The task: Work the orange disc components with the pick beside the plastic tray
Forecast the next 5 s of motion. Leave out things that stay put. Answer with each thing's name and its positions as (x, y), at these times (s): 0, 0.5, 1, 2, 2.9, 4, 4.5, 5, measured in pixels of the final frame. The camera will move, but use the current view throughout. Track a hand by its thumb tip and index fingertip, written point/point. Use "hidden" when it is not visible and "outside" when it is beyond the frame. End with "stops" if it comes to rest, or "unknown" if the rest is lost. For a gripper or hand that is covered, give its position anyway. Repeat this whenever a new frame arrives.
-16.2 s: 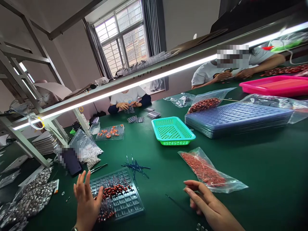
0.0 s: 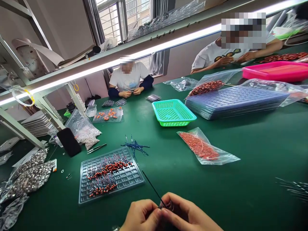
thin dark pick: (154, 189) (156, 191) (156, 189) hidden (201, 166) (207, 146) (180, 147) (183, 152)
clear bag of orange discs: (203, 147) (203, 147) (203, 147) (203, 147) (203, 147) (199, 164) (173, 165) (163, 163)
left hand: (164, 209)/(159, 222) (164, 213)/(157, 224) (166, 211)/(160, 221) (147, 196)/(144, 198) (134, 185)/(139, 183) (195, 159)/(191, 159) (172, 159)/(172, 159) (159, 157)/(159, 155)

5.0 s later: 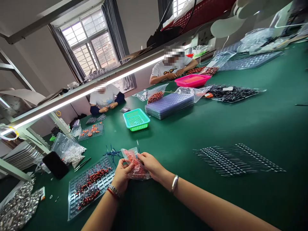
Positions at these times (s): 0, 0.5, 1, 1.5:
thin dark pick: (144, 151) (146, 155) (145, 157) (145, 159)

